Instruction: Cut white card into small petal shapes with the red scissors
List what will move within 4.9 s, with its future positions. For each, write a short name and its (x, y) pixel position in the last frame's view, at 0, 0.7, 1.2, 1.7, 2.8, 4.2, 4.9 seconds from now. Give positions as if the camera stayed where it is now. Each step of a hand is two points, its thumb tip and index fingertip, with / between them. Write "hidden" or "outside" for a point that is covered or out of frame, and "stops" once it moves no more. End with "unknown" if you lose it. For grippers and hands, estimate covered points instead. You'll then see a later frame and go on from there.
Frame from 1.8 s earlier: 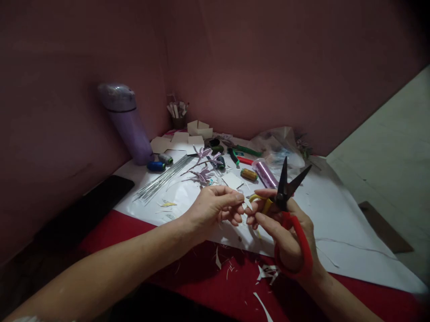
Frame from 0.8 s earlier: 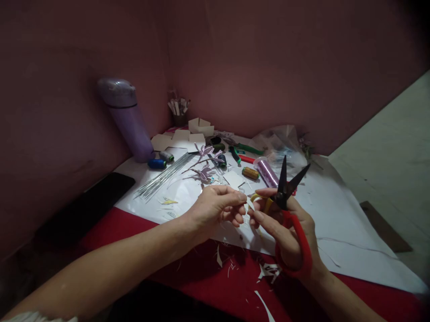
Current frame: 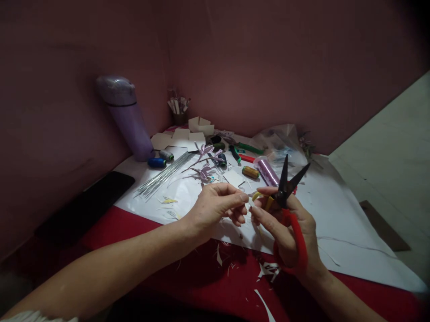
large red-handled scissors: (282, 207) (285, 203) (282, 206) (282, 206) (279, 209) (263, 219) (275, 212)
small white card petal: (250, 202) (251, 202) (252, 206) (253, 209) (249, 195) (241, 189) (243, 188)
left hand: (250, 195)/(245, 203) (256, 205)/(251, 208) (255, 201)/(250, 209) (262, 205)/(252, 212) (250, 190)/(245, 199) (243, 185)/(239, 193) (245, 184)/(240, 193)
right hand: (256, 207)/(260, 192) (259, 203)/(265, 190) (257, 207)/(262, 193) (257, 209)/(261, 193) (262, 208)/(256, 196) (255, 220)/(241, 213) (257, 209)/(251, 201)

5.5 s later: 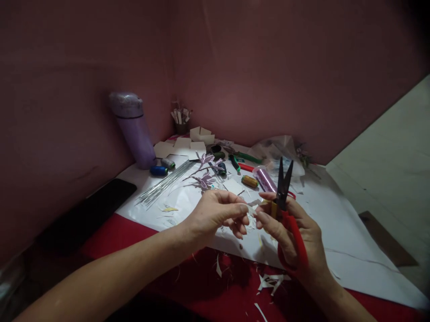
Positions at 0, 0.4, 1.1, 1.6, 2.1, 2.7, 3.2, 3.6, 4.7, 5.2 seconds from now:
large red-handled scissors: (282, 213) (287, 210) (285, 211) (280, 213) (258, 223) (257, 227) stops
small white card petal: (251, 209) (248, 210) (239, 207) (252, 211) (240, 196) (241, 195) (240, 194) stops
left hand: (255, 207)/(248, 213) (250, 207)/(245, 215) (235, 213)/(237, 206) (255, 212)/(250, 218) (239, 196)/(233, 197) stops
right hand: (259, 213)/(261, 196) (262, 210)/(266, 197) (260, 211)/(265, 197) (256, 213)/(262, 199) (272, 224)/(243, 222) (266, 234)/(242, 230) (264, 230)/(242, 228) (256, 230)/(241, 227) (262, 232)/(240, 228) (270, 234)/(238, 227)

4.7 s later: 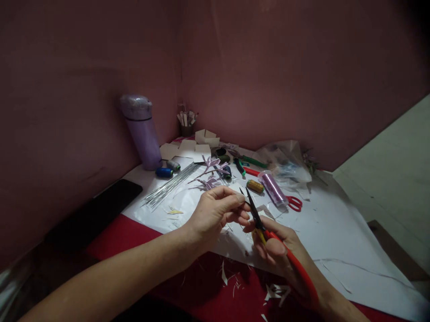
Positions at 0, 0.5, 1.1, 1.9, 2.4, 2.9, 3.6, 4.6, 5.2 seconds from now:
right hand: (271, 240)/(247, 234) (281, 243)/(245, 233) (263, 236)/(247, 235) (263, 237)/(248, 234) (266, 241)/(248, 233) (267, 242)/(248, 232) (285, 248)/(248, 237) (268, 244)/(249, 234) (264, 246)/(250, 236)

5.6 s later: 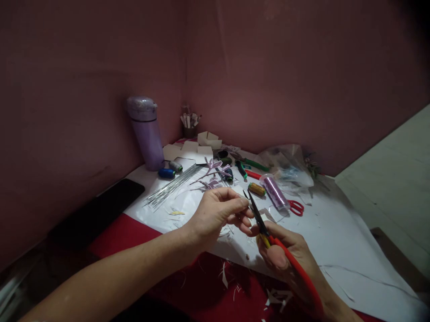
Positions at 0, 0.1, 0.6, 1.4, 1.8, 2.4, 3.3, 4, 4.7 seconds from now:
left hand: (252, 201)/(245, 207) (253, 201)/(245, 207) (252, 201)/(244, 206) (251, 204)/(242, 210) (250, 205)/(242, 211) (250, 207)/(240, 213) (250, 208)/(240, 213) (248, 210)/(237, 214) (250, 212)/(238, 216)
right hand: (274, 253)/(251, 238) (273, 251)/(251, 239) (271, 249)/(253, 239) (262, 248)/(251, 243) (272, 254)/(250, 243) (262, 248)/(249, 245) (256, 250)/(249, 246) (264, 255)/(250, 246) (256, 253)/(251, 248)

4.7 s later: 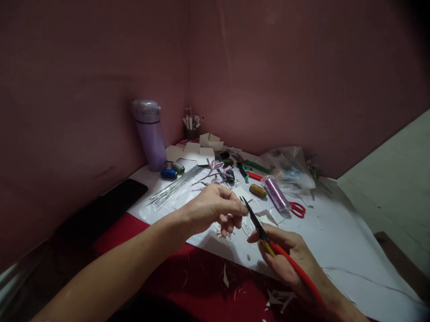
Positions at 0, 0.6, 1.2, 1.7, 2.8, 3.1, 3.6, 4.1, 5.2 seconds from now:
large red-handled scissors: (267, 242) (269, 242) (269, 243) (270, 244) (274, 238) (276, 229) (290, 224) (292, 228) (270, 239)
small white card petal: (245, 209) (245, 210) (243, 211) (242, 212) (242, 210) (245, 206) (256, 219) (261, 222) (250, 210)
left hand: (251, 212)/(239, 216) (251, 213)/(239, 217) (248, 216)/(237, 218) (247, 219)/(235, 219) (246, 214)/(237, 215) (248, 209)/(242, 213) (257, 221)/(256, 230) (265, 224)/(257, 228) (253, 211)/(245, 217)
right hand: (257, 252)/(252, 248) (261, 255)/(255, 248) (261, 256)/(252, 247) (268, 262)/(254, 249) (259, 241)/(256, 242) (266, 228)/(258, 226) (264, 225)/(268, 214) (264, 225)/(271, 215) (269, 238)/(252, 238)

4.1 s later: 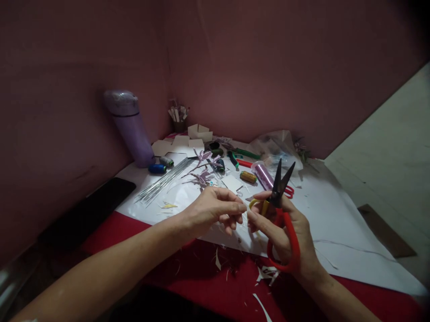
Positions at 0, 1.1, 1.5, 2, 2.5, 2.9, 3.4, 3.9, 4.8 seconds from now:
large red-handled scissors: (275, 208) (255, 221) (255, 221) (259, 217) (268, 207) (271, 206) (270, 208) (271, 206) (265, 212)
small white card petal: (247, 207) (235, 196) (234, 196) (234, 196) (235, 198) (242, 200) (232, 197) (216, 214) hidden
left hand: (250, 208)/(244, 213) (238, 196)/(231, 204) (237, 198)/(231, 204) (236, 197)/(230, 201) (237, 198)/(235, 201) (244, 196)/(245, 208) (233, 200)/(230, 204) (217, 213)/(213, 212) (217, 201)/(221, 202)
right hand: (249, 209)/(256, 199) (253, 221)/(240, 223) (249, 224)/(240, 224) (251, 215)/(245, 218) (251, 205)/(249, 196) (248, 207)/(252, 198) (249, 209)/(252, 198) (250, 207)/(253, 196) (248, 209)/(250, 198)

